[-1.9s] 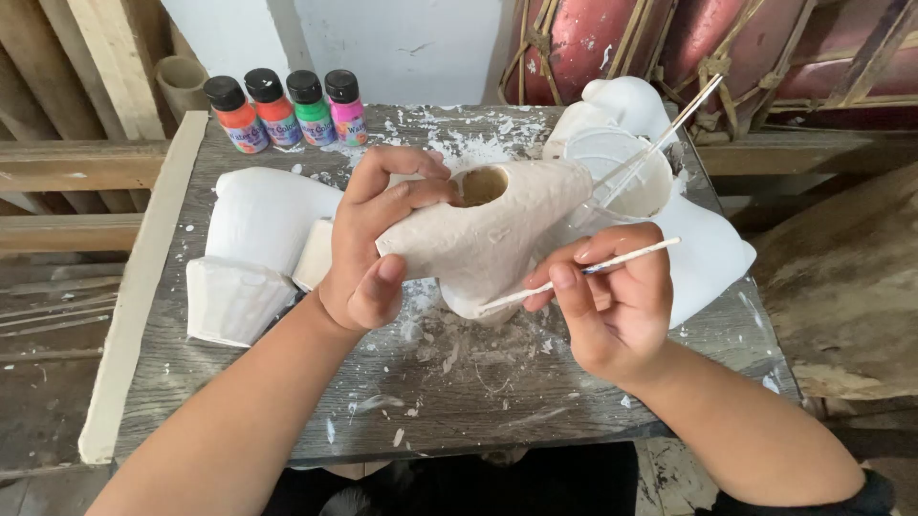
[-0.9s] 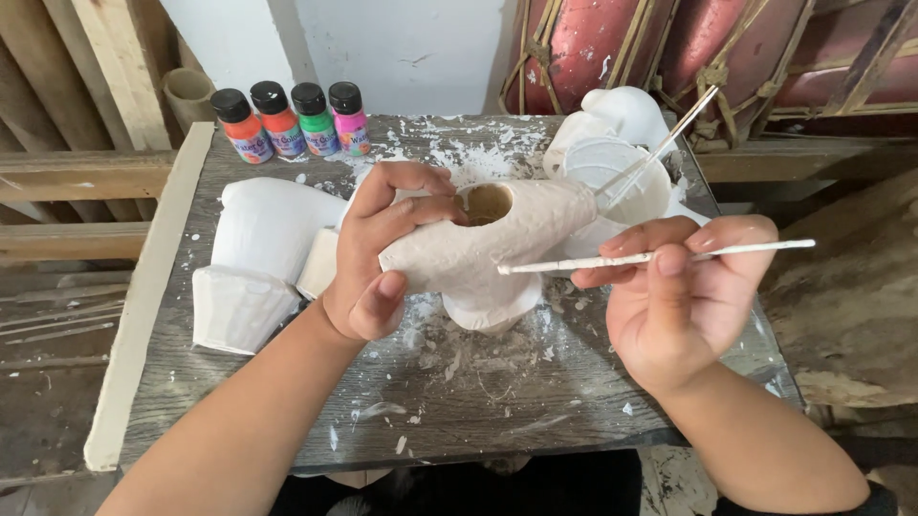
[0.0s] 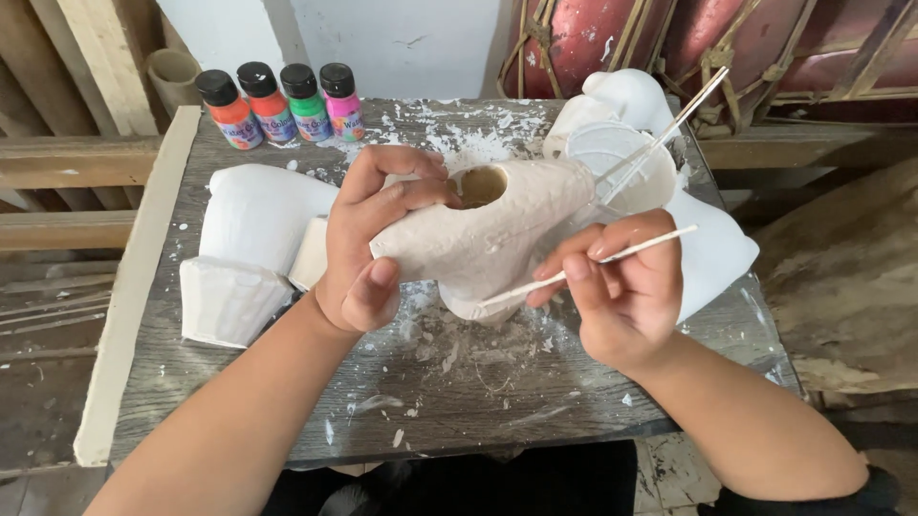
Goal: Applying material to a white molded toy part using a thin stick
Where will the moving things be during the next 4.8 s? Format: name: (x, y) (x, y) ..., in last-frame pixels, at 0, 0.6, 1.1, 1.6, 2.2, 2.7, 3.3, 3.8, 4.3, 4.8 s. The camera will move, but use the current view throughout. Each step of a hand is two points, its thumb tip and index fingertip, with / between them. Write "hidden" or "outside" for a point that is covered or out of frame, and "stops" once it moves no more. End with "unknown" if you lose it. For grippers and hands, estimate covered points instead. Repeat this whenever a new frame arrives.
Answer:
white molded toy torso with a round hole: (482, 234) (483, 235) (491, 238) (492, 235) (493, 237) (492, 234) (500, 242) stops
thin white brush with a blue mark: (588, 267) (647, 244) (660, 253) (719, 265) (740, 266) (787, 244) (697, 324) (659, 347) (658, 346) (666, 336)
left hand: (381, 261)/(456, 207) (380, 265)/(455, 208) (389, 266)/(462, 210) (383, 261)/(460, 208) (381, 261)/(457, 208) (384, 258)/(456, 204) (395, 273)/(469, 216) stops
right hand: (576, 262)/(599, 251) (648, 234)/(674, 220) (633, 248)/(700, 243) (698, 253)/(763, 263) (716, 244)/(776, 267) (762, 206)/(828, 239) (652, 309)/(699, 309) (605, 343)/(614, 335) (606, 340)/(610, 343) (627, 337)/(619, 328)

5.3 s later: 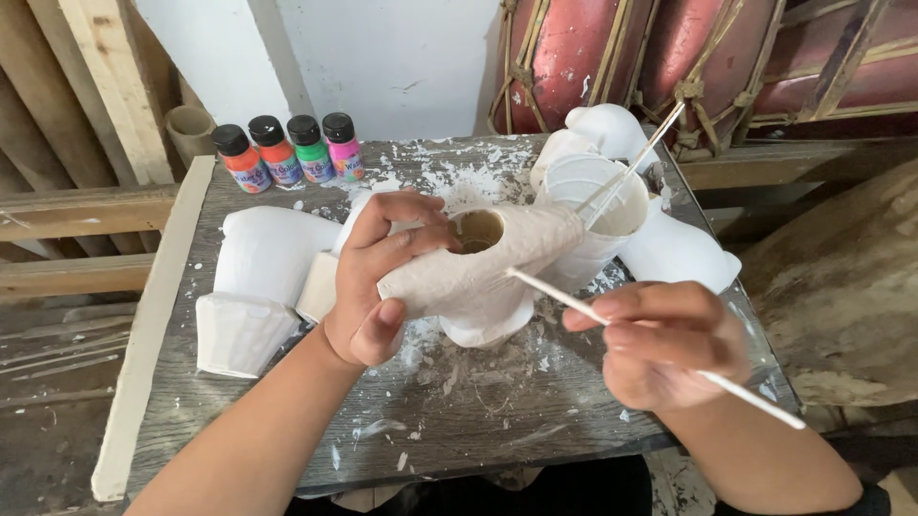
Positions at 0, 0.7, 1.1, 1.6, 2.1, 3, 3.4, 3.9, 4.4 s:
thin white brush with a blue mark: (656, 347) (690, 338) (689, 285) (616, 352) (649, 346) (684, 321) (660, 331) (665, 327) (692, 308)
right hand: (610, 340)/(613, 340) (654, 319)/(660, 320) (621, 292)/(662, 267) (552, 349)/(569, 345) (583, 324)/(598, 330) (616, 281)/(631, 287) (588, 290)/(608, 305) (596, 288)/(611, 298) (628, 265)/(640, 274)

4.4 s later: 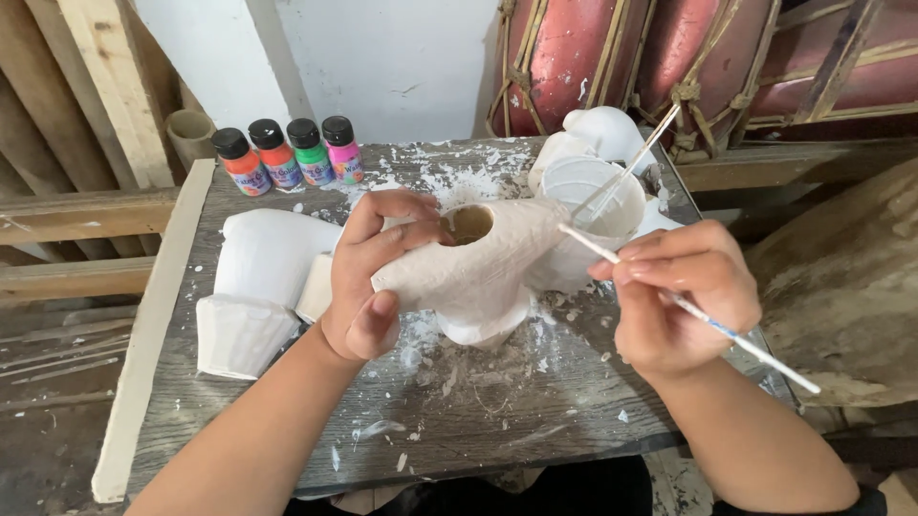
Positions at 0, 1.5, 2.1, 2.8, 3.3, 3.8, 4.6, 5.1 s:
thin white brush with a blue mark: (688, 308) (697, 318) (710, 246) (733, 202) (734, 212) (733, 218) (739, 210) (727, 275)
right hand: (625, 266)/(637, 275) (629, 274)/(642, 284) (651, 221)/(706, 201) (673, 190)/(706, 198) (672, 200)/(706, 205) (669, 207)/(704, 208) (672, 197)/(704, 202) (644, 256)/(695, 258)

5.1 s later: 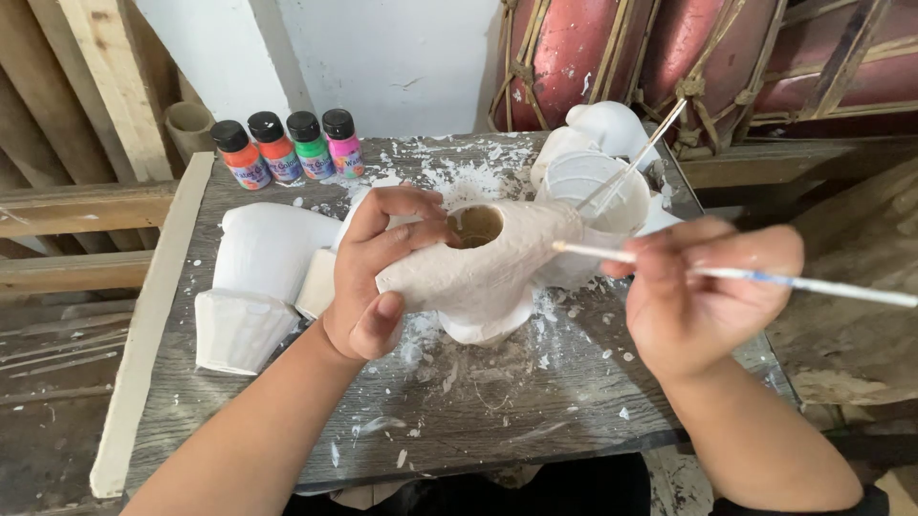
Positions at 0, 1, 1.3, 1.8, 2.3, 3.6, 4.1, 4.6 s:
thin white brush with a blue mark: (736, 274) (700, 293) (674, 325) (659, 331) (665, 326) (679, 298) (667, 297) (659, 300)
left hand: (389, 297)/(455, 243) (385, 296)/(451, 239) (386, 299)/(455, 240) (389, 303)/(456, 245) (386, 299)/(456, 243) (378, 288)/(443, 234) stops
right hand: (652, 253)/(704, 256) (616, 256)/(671, 272) (592, 312)/(637, 310) (581, 315)/(630, 314) (589, 307)/(631, 310) (598, 260)/(616, 270) (591, 268)/(602, 275) (575, 269)/(595, 278)

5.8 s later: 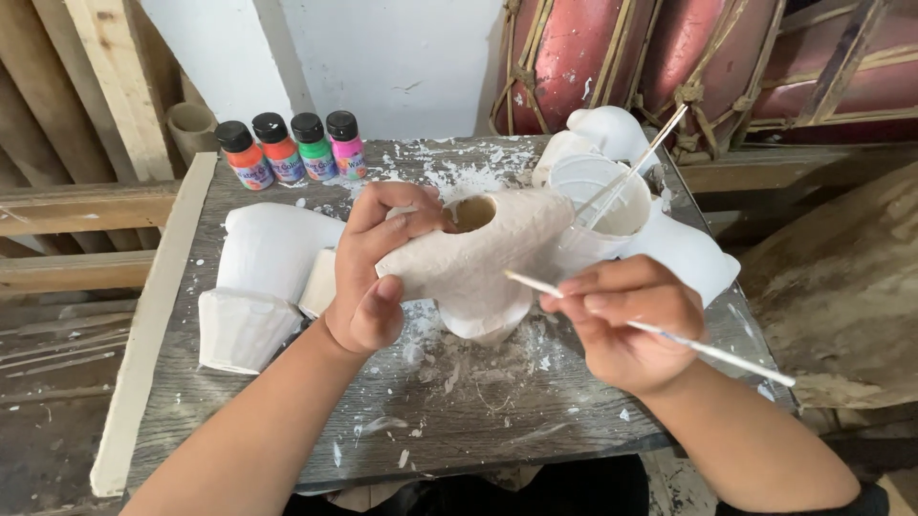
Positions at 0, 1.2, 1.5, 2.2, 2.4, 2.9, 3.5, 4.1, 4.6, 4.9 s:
thin white brush with a blue mark: (650, 328) (698, 283) (684, 308) (720, 261) (708, 289) (718, 272) (729, 276) (742, 264) (728, 262) (718, 259)
right hand: (563, 301)/(585, 310) (623, 246)/(658, 249) (610, 272)/(642, 279) (653, 220)/(681, 225) (634, 255)/(669, 259) (640, 231)/(675, 234) (647, 234)/(683, 239) (674, 224)/(710, 225) (659, 225)/(698, 231) (644, 230)/(678, 234)

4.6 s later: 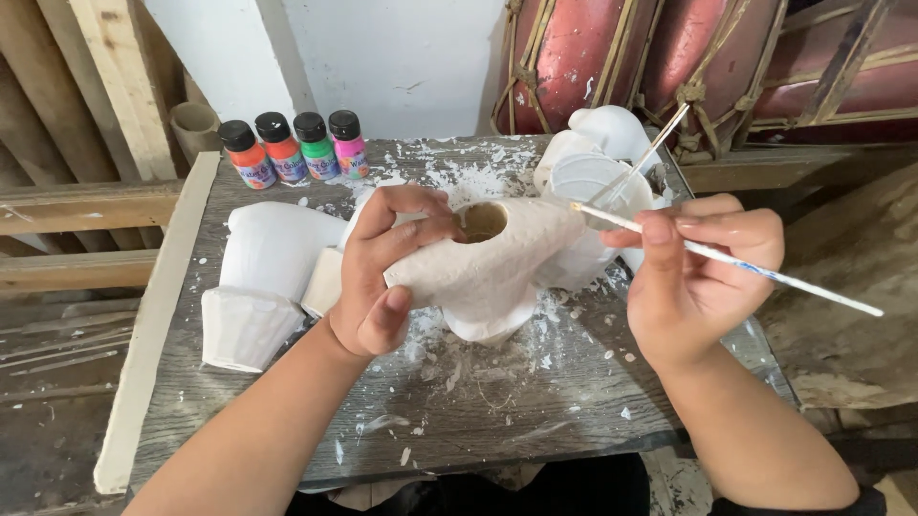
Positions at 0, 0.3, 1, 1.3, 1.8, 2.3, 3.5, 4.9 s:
thin white brush with a blue mark: (727, 259) (717, 257) (717, 235) (727, 245) (694, 213) (729, 238) (632, 170) (580, 180)
left hand: (396, 290)/(460, 238) (399, 294)/(463, 242) (381, 278)/(451, 227) (381, 277)/(453, 231) (383, 279)/(451, 230) (383, 280)/(452, 232) (386, 289)/(454, 240) (394, 312)/(462, 248)
right hand: (658, 223)/(697, 229) (643, 228)/(677, 232) (646, 211)/(675, 215) (656, 220)/(688, 221) (640, 203)/(667, 202) (660, 211)/(690, 209) (596, 185)/(649, 140) (562, 203)/(550, 212)

